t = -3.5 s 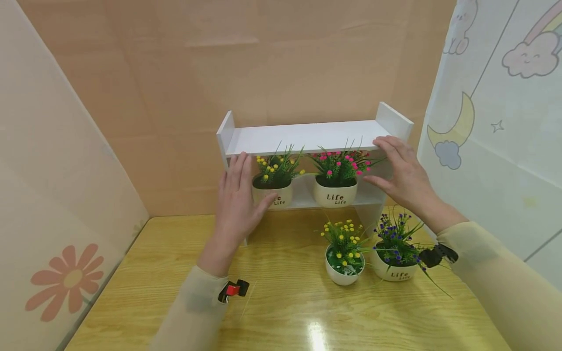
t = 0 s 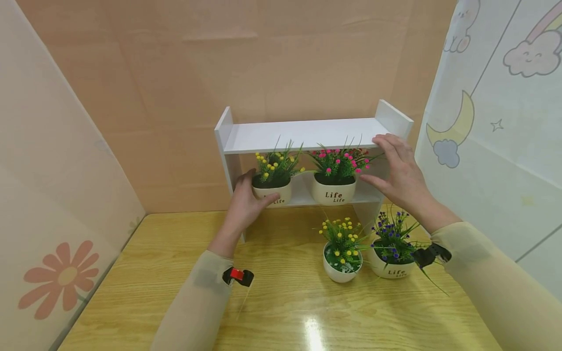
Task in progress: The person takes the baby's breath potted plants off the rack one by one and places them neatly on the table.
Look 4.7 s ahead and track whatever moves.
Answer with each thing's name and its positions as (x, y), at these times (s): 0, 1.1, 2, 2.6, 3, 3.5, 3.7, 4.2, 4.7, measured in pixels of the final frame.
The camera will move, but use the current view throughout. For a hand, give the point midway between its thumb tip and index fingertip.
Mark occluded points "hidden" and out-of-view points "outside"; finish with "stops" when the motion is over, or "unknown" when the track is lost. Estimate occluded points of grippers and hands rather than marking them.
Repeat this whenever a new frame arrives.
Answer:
yellow baby's breath in oval white Life pot: (273, 183) (268, 198) (271, 222) (277, 240) (282, 248) (288, 255) (290, 257) stops
left hand: (270, 182) (265, 197) (267, 222) (274, 240) (279, 249) (286, 257) (287, 260) stops

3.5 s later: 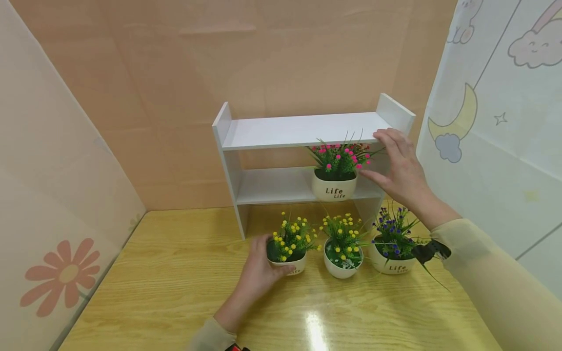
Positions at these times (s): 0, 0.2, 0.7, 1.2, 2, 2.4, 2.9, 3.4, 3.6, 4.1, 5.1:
left hand: (286, 254) (288, 257) (290, 260) (288, 260) (285, 255) (283, 251) (279, 227) (293, 203) (299, 196) (308, 184) (323, 174)

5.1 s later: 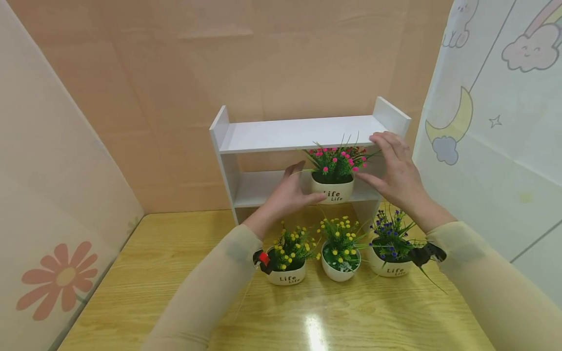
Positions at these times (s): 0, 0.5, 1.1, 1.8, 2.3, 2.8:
left hand: (320, 176) (335, 181) (336, 178) (336, 179) (334, 179) (326, 183)

